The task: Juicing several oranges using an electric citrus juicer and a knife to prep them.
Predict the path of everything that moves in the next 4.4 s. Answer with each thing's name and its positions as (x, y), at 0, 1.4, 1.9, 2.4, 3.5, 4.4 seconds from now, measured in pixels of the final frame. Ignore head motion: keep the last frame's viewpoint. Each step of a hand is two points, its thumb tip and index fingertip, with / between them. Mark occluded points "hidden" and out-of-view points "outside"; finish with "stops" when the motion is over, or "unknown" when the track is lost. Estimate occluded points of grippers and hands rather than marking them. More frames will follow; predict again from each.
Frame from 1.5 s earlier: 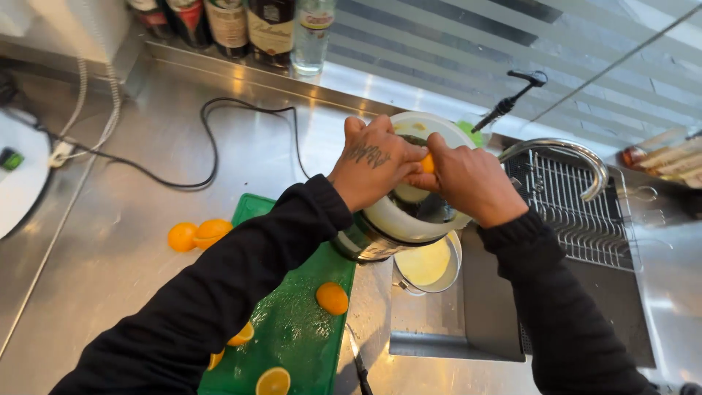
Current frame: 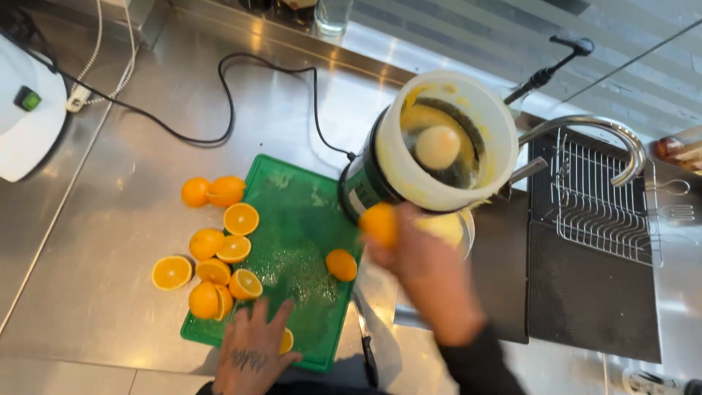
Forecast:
orange half: (378, 225) (341, 267) (341, 267) (341, 267) hidden hidden
orange half: (283, 341) (428, 138) (440, 132) hidden (341, 275) (341, 275)
orange half: (246, 284) (246, 284) (246, 284) (246, 284) (286, 298) (457, 142)
left hand: (298, 357)/(292, 296) (275, 202)/(252, 171) (424, 143)/(437, 120) (438, 123)/(436, 120) (299, 330)/(279, 272) (444, 145)/(449, 134)
right hand: (367, 235)/(401, 220) (420, 138)/(451, 112) (432, 144)/(465, 128) (429, 134)/(459, 125) (325, 301)/(325, 297) (432, 160)/(465, 135)

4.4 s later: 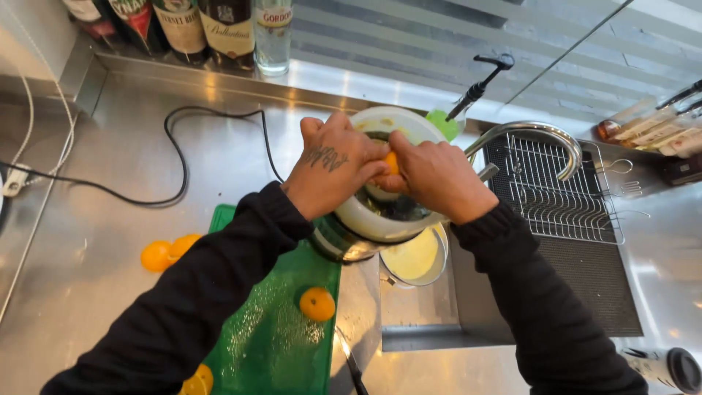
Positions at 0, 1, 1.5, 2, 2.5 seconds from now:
orange half: (391, 163) (293, 305) (258, 356) (260, 375) outside
orange half: (196, 382) (196, 382) outside (251, 347) (354, 270)
left hand: (383, 165)/(387, 153) (379, 144)/(369, 141) (198, 386)/(204, 350) (250, 372)/(244, 327) (361, 300)/(343, 248)
right hand: (376, 180)/(404, 150) (370, 154)/(401, 142) (258, 367)/(275, 338) (246, 364)/(258, 335) (335, 285)/(360, 220)

